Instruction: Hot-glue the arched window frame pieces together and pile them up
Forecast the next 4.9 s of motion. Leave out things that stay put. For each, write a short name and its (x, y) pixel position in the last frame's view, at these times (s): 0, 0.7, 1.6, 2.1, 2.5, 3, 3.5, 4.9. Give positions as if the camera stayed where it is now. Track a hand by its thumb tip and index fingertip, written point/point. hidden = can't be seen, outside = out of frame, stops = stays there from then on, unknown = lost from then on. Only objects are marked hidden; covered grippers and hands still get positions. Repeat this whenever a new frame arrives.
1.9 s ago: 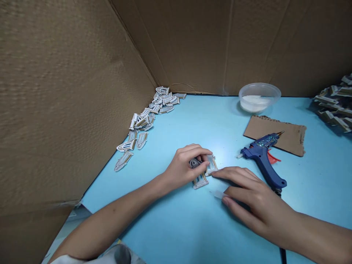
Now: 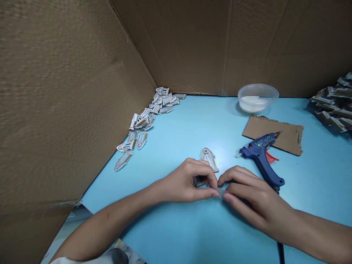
translucent window film: (221, 194) (222, 194) (206, 171) (198, 156) (198, 170) (197, 174) (198, 177) hidden
spare translucent film pieces: (222, 194) (224, 195) (231, 199) (228, 204) (224, 218) (224, 221) hidden (274, 107)
left hand: (223, 198)/(216, 195) (224, 200)/(216, 198) (212, 172)/(213, 169) (203, 154)/(209, 151) (202, 167)/(200, 167) (200, 169)/(199, 171) (197, 171)/(201, 173) (270, 126)/(267, 129)
right hand: (228, 196)/(225, 203) (226, 195)/(230, 201) (234, 194)/(242, 204) (234, 199)/(239, 208) (230, 214)/(234, 223) (228, 216)/(227, 222) (227, 217)/(228, 223) (221, 207)/(223, 209)

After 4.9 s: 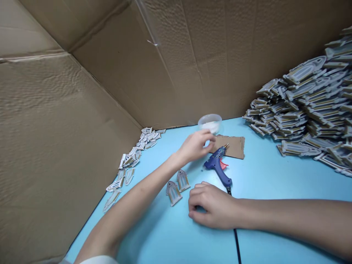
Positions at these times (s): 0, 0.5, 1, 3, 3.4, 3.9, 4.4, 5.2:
blue hot glue gun: (216, 161) (216, 158) (205, 177) stops
arched window frame piece: (183, 180) (183, 182) (180, 180) (180, 187) (179, 187) (178, 188) (177, 188) (175, 187)
left hand: (213, 143)/(215, 145) (176, 184)/(185, 179) (170, 183)/(177, 179) (177, 185)/(180, 184) stops
right hand: (191, 217)/(194, 219) (214, 170)/(221, 171) (211, 187)/(209, 179) (198, 185)/(204, 187) stops

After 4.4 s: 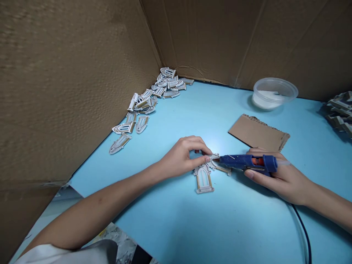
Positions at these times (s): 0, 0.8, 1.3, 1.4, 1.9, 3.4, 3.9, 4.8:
blue hot glue gun: (249, 163) (248, 163) (248, 163) (257, 165) (269, 148) (244, 174) stops
arched window frame piece: (219, 164) (219, 164) (219, 164) (218, 164) (224, 158) stops
arched window frame piece: (203, 179) (203, 179) (203, 179) (203, 179) (206, 182) (211, 175) stops
left hand: (211, 159)/(213, 157) (212, 159)/(214, 157) (212, 159)/(214, 157) (212, 160)/(214, 157) (197, 178)/(212, 173) (209, 183)/(211, 167) stops
right hand: (244, 170)/(248, 173) (245, 170)/(245, 172) (245, 172)/(244, 172) (251, 174)/(244, 171) (263, 157)/(253, 160) (239, 183)/(242, 182) stops

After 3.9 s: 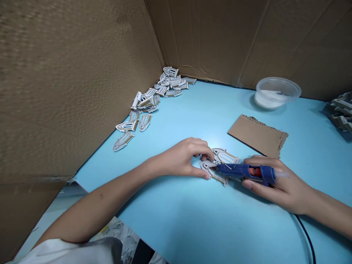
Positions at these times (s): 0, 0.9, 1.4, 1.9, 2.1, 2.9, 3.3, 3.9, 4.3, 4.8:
blue hot glue gun: (246, 172) (246, 172) (267, 148) (266, 148) (265, 148) (257, 164) (246, 169) stops
arched window frame piece: (214, 172) (214, 172) (219, 173) (218, 178) (216, 181) (221, 178) (221, 172) stops
left hand: (211, 180)/(213, 164) (211, 181)/(213, 165) (214, 184)/(212, 164) (215, 180)/(212, 172) (205, 166)/(226, 172) (207, 185)/(215, 167) (207, 174)/(215, 160) (208, 175)/(215, 160) stops
right hand: (242, 180)/(245, 181) (242, 181)/(244, 181) (262, 156)/(252, 163) unknown

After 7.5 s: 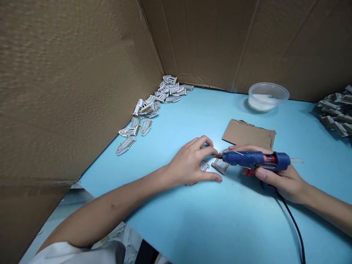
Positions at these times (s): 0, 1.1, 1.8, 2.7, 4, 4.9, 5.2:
blue hot glue gun: (254, 160) (242, 161) (241, 161) (242, 161) (242, 161) (258, 140) (248, 141)
arched window frame piece: (200, 169) (200, 169) (200, 169) (200, 169) (200, 169) (192, 174) (196, 177)
left hand: (224, 185)/(219, 157) (206, 166)/(214, 156) (206, 166)/(215, 156) (207, 166)/(216, 156) (207, 166)/(216, 156) (191, 163)/(208, 160) (183, 171)/(202, 167)
right hand: (252, 171)/(235, 155) (238, 168)/(243, 172) (238, 167)/(240, 171) (238, 168)/(245, 174) (238, 168)/(245, 175) (253, 150)/(262, 149) (253, 151)/(256, 144)

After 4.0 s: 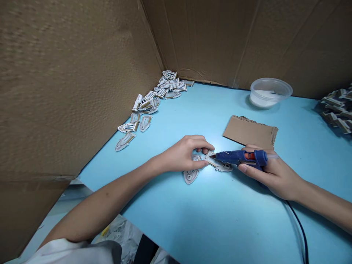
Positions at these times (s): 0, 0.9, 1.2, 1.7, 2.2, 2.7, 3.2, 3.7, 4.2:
blue hot glue gun: (242, 158) (259, 137) (249, 138) (246, 141) stops
arched window frame piece: (219, 162) (217, 163) (217, 163) (217, 163) (220, 161) (257, 119) outside hidden hidden
arched window frame piece: (193, 173) (191, 169) (194, 170) (198, 173) (213, 160) (256, 121) outside hidden hidden
left hand: (207, 162)/(216, 153) (191, 159)/(208, 156) (183, 167)/(202, 163) (195, 176)/(203, 164) (214, 165)/(222, 159) (265, 131)/(251, 127) outside (340, 158)/(346, 143) (185, 117)/(185, 119)
right hand: (238, 165)/(245, 171) (253, 147)/(263, 145) (254, 148)/(257, 141) (247, 176)/(242, 172) (229, 176)/(226, 161) (227, 182)/(219, 171) (227, 182)/(225, 177) (227, 181)/(218, 171) (238, 180)/(229, 173)

